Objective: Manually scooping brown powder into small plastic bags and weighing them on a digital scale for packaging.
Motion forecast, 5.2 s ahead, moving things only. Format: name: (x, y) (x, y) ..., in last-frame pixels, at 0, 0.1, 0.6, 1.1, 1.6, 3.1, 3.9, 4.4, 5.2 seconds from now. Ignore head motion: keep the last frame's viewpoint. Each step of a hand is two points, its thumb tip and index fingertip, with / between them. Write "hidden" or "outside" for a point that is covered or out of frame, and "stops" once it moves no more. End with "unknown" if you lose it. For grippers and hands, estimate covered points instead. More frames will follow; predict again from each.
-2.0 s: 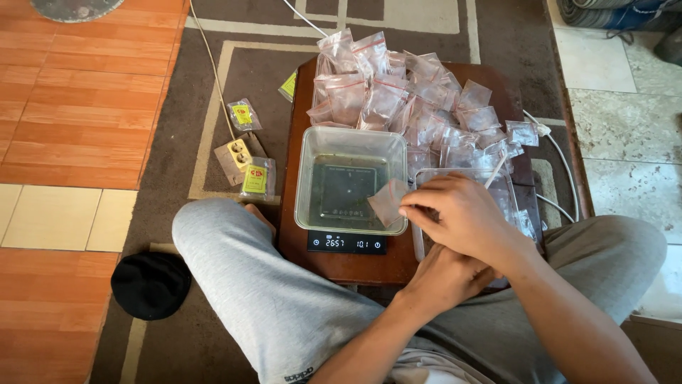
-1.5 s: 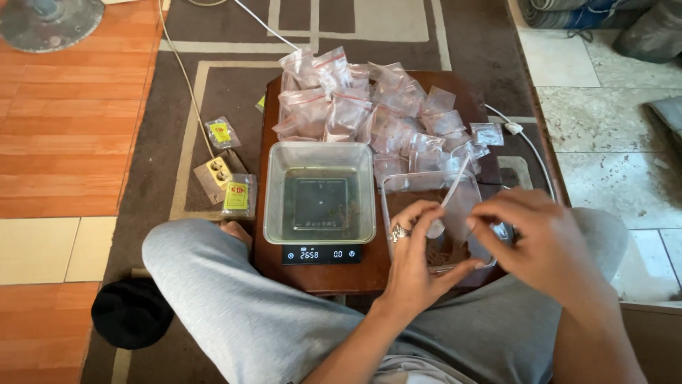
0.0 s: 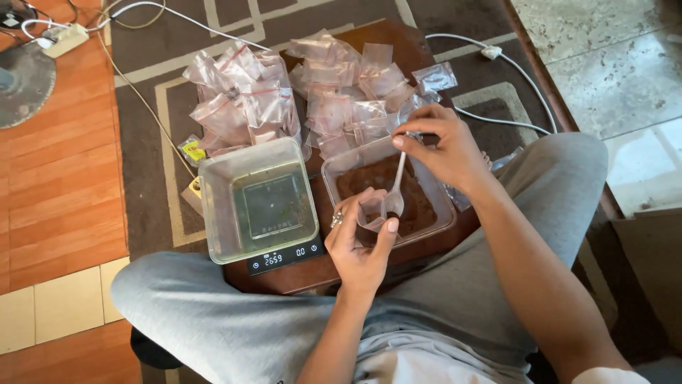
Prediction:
small zip bag with brown powder: (372, 211) (372, 212) (373, 210) (393, 210) (391, 209) (395, 205) (391, 205) (394, 207) (262, 213)
white plastic spoon: (400, 176) (399, 177) (413, 168) (440, 151) (450, 168) (442, 151) (432, 161) (384, 165) (384, 165)
left hand: (396, 217)/(372, 191) (397, 216)/(372, 190) (397, 216)/(369, 189) (412, 212)/(396, 200) (411, 212)/(391, 191) (414, 210)/(396, 190) (412, 211)/(392, 187) (406, 212)/(383, 184) (425, 227)/(414, 204)
right hand: (395, 140)/(397, 131) (394, 144)/(394, 136) (422, 128)/(422, 130) (499, 90)/(491, 94) (519, 122)/(503, 126) (500, 98)/(494, 99) (459, 123)/(453, 120) (391, 223)/(390, 202) (265, 214)/(265, 210)

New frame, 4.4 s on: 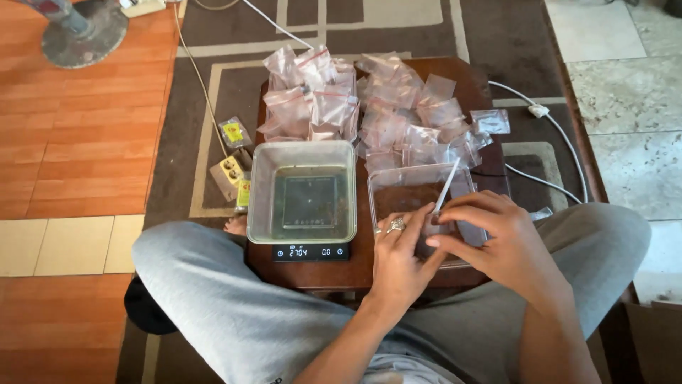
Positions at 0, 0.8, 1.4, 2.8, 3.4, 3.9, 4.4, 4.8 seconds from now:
small zip bag with brown powder: (436, 229) (326, 201) (320, 229) (328, 222) (295, 52) (331, 103) stops
left hand: (447, 237)/(432, 205) (459, 257)/(451, 232) (459, 249)/(457, 226) (449, 228)/(450, 214) (465, 254)/(459, 234) (465, 254)/(460, 236) (464, 243)/(461, 224) (466, 250)/(458, 237)
right hand: (433, 243)/(436, 223) (325, 203)/(326, 199) (325, 227)/(335, 220) (331, 227)/(333, 227) (305, 39)/(309, 36) (340, 54)/(329, 24) (448, 116)/(446, 101) (435, 123)/(437, 116)

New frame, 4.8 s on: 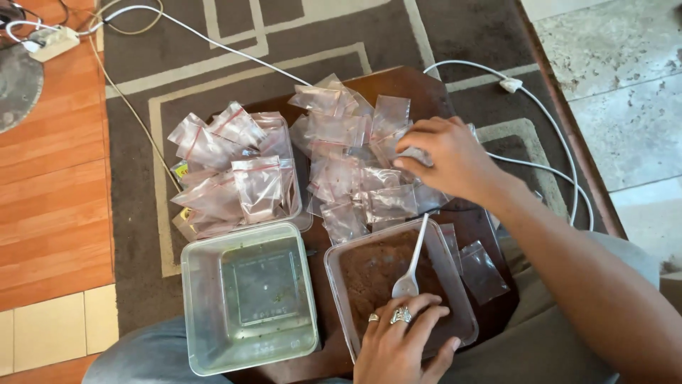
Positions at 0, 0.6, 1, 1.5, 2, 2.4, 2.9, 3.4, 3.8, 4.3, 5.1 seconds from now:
white plastic spoon: (413, 262) (413, 262) (413, 262) (413, 262) (413, 262) (413, 262) (413, 262) (420, 269) (416, 274) (410, 286) (406, 267)
small clear zip bag: (391, 115) (391, 115) (389, 127) (387, 119) (454, 164) outside outside (397, 373) (388, 367) stops
left hand: (454, 337)/(443, 312) (454, 339)/(444, 311) (454, 338)/(443, 309) (453, 337)/(441, 308) (446, 334)/(418, 284) outside outside/(416, 381) outside/(421, 340) outside/(408, 329) outside/(404, 332) outside/(402, 329)
right hand: (395, 165)/(397, 155) (395, 144)/(397, 91) (395, 125)/(397, 100) (400, 116)/(399, 98) (497, 161)/(503, 147) (455, 333)/(457, 320) (467, 271)/(468, 251) (428, 237)/(425, 228) (422, 254)/(419, 251) (413, 260)/(412, 258) (410, 233)/(412, 239)

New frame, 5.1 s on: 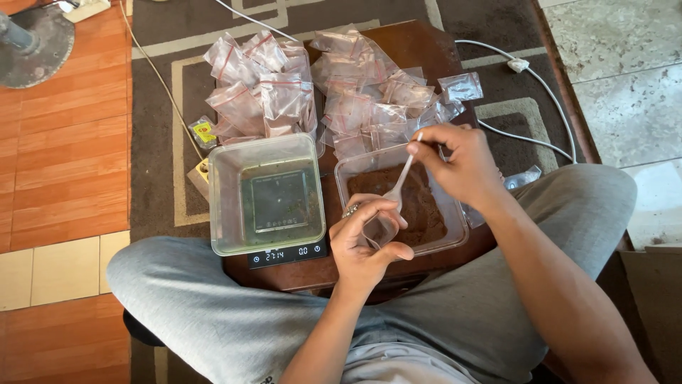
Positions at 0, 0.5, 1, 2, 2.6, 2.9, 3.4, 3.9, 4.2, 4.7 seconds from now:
white plastic spoon: (403, 177) (412, 171) (415, 176) (424, 164) (453, 145) (440, 175) (456, 141) (424, 173) (426, 169) (455, 140)
small clear zip bag: (380, 229) (379, 230) (381, 230) (382, 228) (400, 217) (400, 216) (393, 214) (379, 220) (383, 217) (388, 218)
left hand: (417, 256)/(396, 205) (418, 257)/(397, 206) (420, 255)/(397, 205) (424, 245)/(398, 205) (438, 229)/(417, 200) (439, 226)/(408, 194) (433, 224)/(402, 188) (415, 210)/(397, 202) (417, 208)/(398, 200) (422, 211)/(405, 204)
right hand: (409, 145)/(410, 149) (415, 141)/(419, 143) (419, 146)/(422, 148) (439, 129)/(437, 134) (494, 100)/(492, 97) (469, 135)/(465, 137) (497, 97)/(490, 100) (428, 136)/(427, 139) (433, 136)/(429, 138) (493, 94)/(487, 95)

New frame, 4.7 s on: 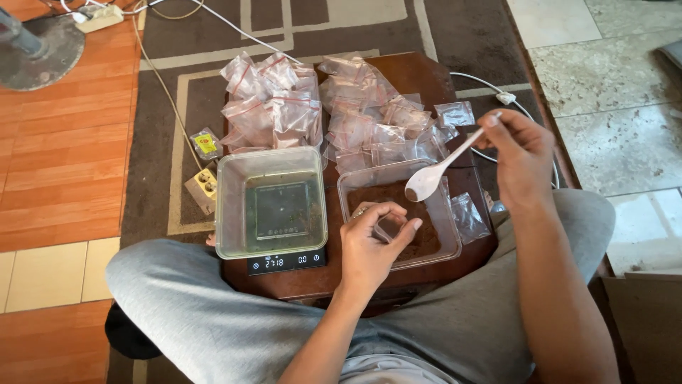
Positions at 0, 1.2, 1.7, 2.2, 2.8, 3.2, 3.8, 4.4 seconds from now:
white plastic spoon: (451, 159) (422, 171) (417, 184) (434, 171) (443, 171) (455, 168) (421, 189) (451, 160)
right hand: (486, 119)/(481, 120) (432, 141)/(432, 140) (426, 151)/(424, 152) (458, 135)/(453, 137) (485, 132)/(478, 130) (499, 142)/(497, 139) (425, 159)/(423, 157) (488, 117)/(482, 120)

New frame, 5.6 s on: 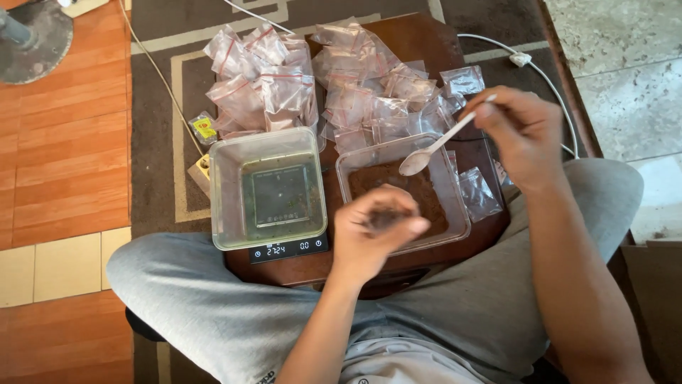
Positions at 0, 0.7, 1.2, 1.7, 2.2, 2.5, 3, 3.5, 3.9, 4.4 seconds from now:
white plastic spoon: (443, 139) (432, 165) (467, 132) (435, 166) (450, 134) (421, 159) (413, 172) (442, 144) (457, 134) (436, 162)
small clear zip bag: (384, 219) (381, 212) (395, 209) (395, 208) (378, 209) (374, 209) (374, 208) (376, 207) (390, 206) (391, 204)
left hand: (423, 225)/(415, 213) (413, 205)/(400, 193) (420, 205)/(408, 192) (421, 204)/(409, 186) (410, 198)/(398, 187) (404, 197)/(393, 185) (410, 201)/(395, 184) (413, 200)/(396, 183) (423, 207)/(406, 189) (423, 207)/(406, 185)
right hand: (477, 111)/(466, 111) (431, 132)/(431, 132) (507, 79)/(497, 85) (475, 138)/(463, 132) (483, 90)/(479, 91) (428, 127)/(428, 124) (418, 142)/(417, 138) (471, 93)/(468, 92) (501, 86)/(499, 84) (482, 133)/(471, 129)

